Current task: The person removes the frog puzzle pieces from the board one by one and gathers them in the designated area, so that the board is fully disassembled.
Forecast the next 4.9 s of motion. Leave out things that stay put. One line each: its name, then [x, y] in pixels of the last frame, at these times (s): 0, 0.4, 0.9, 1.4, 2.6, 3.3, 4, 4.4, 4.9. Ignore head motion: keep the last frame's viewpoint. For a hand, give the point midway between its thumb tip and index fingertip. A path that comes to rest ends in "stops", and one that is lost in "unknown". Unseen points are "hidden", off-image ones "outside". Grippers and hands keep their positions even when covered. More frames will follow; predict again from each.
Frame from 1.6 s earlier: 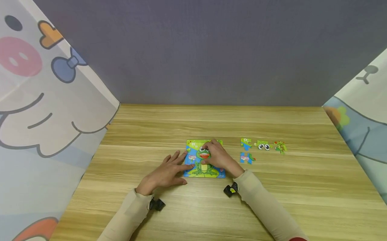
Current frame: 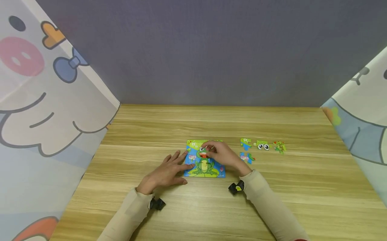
frog mouth puzzle piece: [204, 157] [206, 156] [219, 155] [234, 155] [264, 158] [265, 160] stops
right hand: [204, 153] [208, 151] [222, 150] [239, 149] [271, 153] [270, 155] [268, 156] [264, 152] [239, 149]

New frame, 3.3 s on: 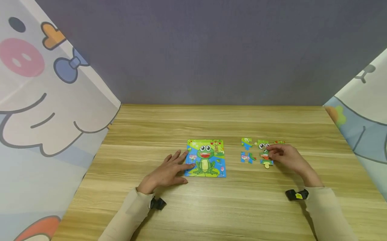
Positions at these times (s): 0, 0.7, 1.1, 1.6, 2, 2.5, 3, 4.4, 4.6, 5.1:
right hand: [271, 154] [270, 156] [265, 151] [239, 149] [220, 151] [211, 157] [211, 160] [214, 157] stops

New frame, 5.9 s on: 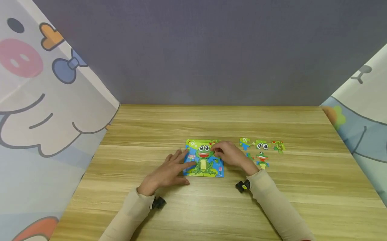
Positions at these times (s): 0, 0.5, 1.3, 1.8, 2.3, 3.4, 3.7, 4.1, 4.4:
green and blue pond edge puzzle piece: [216, 158] [217, 158] [216, 155] [225, 151] [246, 154] [281, 160] stops
left hand: [192, 176] [208, 186] stops
right hand: [212, 154] [213, 154] [217, 150] [229, 148] [252, 150] [285, 156] stops

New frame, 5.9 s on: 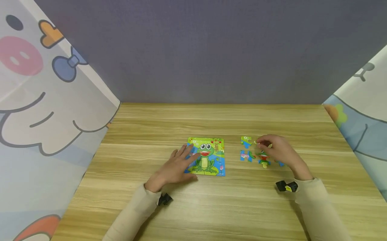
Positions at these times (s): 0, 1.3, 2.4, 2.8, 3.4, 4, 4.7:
blue corner puzzle piece with lotus bud: [193, 169] [193, 169] [192, 167] [192, 166] [192, 164] [203, 162] [225, 166]
right hand: [260, 146] [192, 163] [191, 165] [193, 163] [193, 161] [205, 157] [230, 162]

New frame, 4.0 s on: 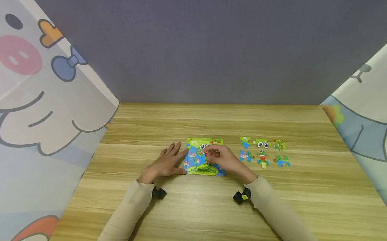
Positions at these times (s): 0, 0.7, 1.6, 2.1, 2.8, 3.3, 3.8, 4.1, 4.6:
blue corner puzzle piece with lotus bud: [203, 162] [225, 166] [245, 173] stops
right hand: [205, 157] [230, 162] [250, 169] [250, 170] [241, 160] [207, 161] [204, 169] stops

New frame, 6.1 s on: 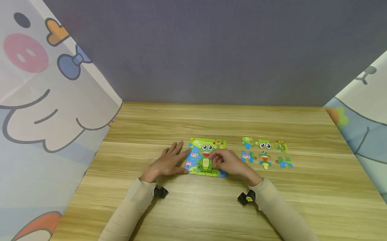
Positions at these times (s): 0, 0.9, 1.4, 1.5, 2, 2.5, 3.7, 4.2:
frog belly and legs puzzle piece: [206, 165] [239, 166] [261, 170] [263, 172] [269, 178] [268, 178] [265, 178] [265, 178]
right hand: [212, 165] [247, 165] [271, 170] [274, 171] [281, 177] [278, 178] [227, 161] [217, 168]

